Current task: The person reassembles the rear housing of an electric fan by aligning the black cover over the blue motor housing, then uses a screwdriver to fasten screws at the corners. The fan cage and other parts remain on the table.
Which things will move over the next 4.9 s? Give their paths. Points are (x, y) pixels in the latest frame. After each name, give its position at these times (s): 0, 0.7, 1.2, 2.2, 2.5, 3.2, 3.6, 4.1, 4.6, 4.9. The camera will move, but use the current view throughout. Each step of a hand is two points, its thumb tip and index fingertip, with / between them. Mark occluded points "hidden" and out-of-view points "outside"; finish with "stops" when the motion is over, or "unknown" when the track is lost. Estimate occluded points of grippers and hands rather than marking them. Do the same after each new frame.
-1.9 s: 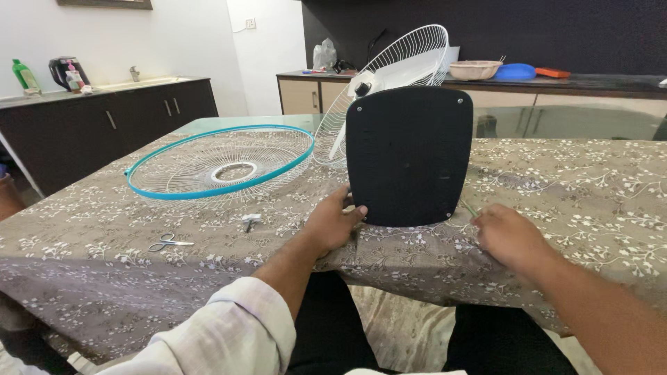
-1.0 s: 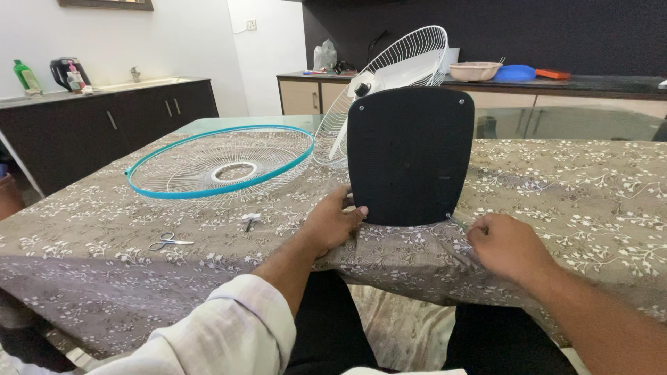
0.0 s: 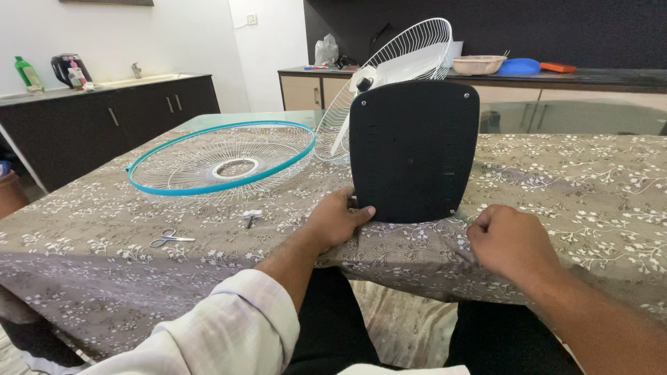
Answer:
green-handled screwdriver: (468, 222) (469, 229) (463, 220) (463, 220) (472, 234) (472, 242) (472, 246) (472, 238) (469, 229) (471, 231)
right hand: (472, 233)/(479, 237) (472, 222)/(462, 230) (468, 231)/(470, 222) (468, 227)/(470, 218) (472, 220)/(464, 223) (462, 227)/(460, 229) (462, 229)/(457, 234) (474, 223)/(461, 231) (466, 238)/(465, 226) (463, 244)/(474, 231)

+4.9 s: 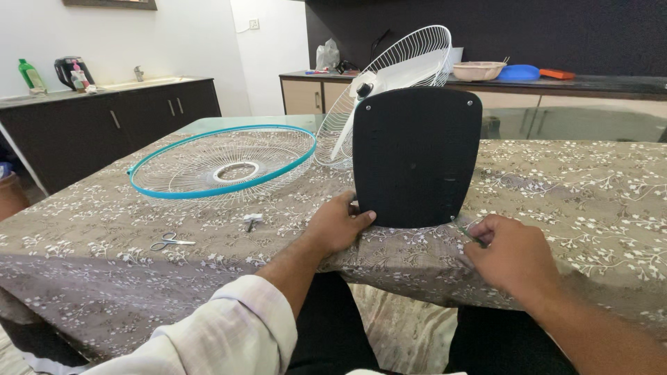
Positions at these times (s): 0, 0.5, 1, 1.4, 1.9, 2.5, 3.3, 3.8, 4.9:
green-handled screwdriver: (472, 237) (472, 239) (468, 237) (468, 235) (468, 232) (478, 244) (472, 238) (480, 231) (476, 129)
left hand: (372, 215)/(363, 201) (373, 216)/(363, 202) (373, 216)/(364, 202) (373, 215)/(364, 201) (370, 216)/(362, 203) (370, 216)/(363, 201) (372, 216)/(363, 201) (369, 217)/(360, 203) (453, 155)/(445, 90)
right hand: (464, 250)/(476, 237) (466, 252)/(477, 239) (465, 246)/(474, 240) (465, 243)/(473, 238) (473, 239)/(473, 241) (482, 238)/(473, 236) (473, 234)/(468, 234) (479, 219)/(473, 222) (479, 142)/(477, 133)

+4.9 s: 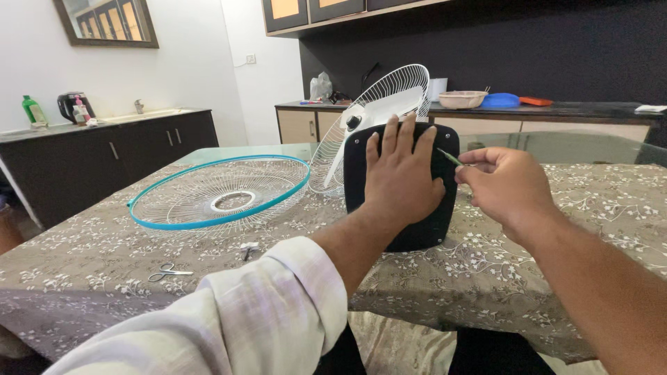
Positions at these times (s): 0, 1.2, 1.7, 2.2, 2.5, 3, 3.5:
green-handled screwdriver: (459, 162) (480, 155) (481, 153) (479, 152) (464, 150) (456, 162) (425, 173)
left hand: (439, 186)/(428, 128) (438, 186)/(441, 120) (437, 187)/(441, 121) (437, 187)/(442, 121) (441, 189)/(440, 122) (444, 177)/(437, 119) (413, 176)/(402, 161)
right hand: (462, 174)/(460, 166) (474, 164)/(476, 154) (473, 158)/(473, 150) (475, 159)/(472, 150) (470, 152)/(469, 156) (462, 153)/(451, 154) (429, 164)/(415, 169)

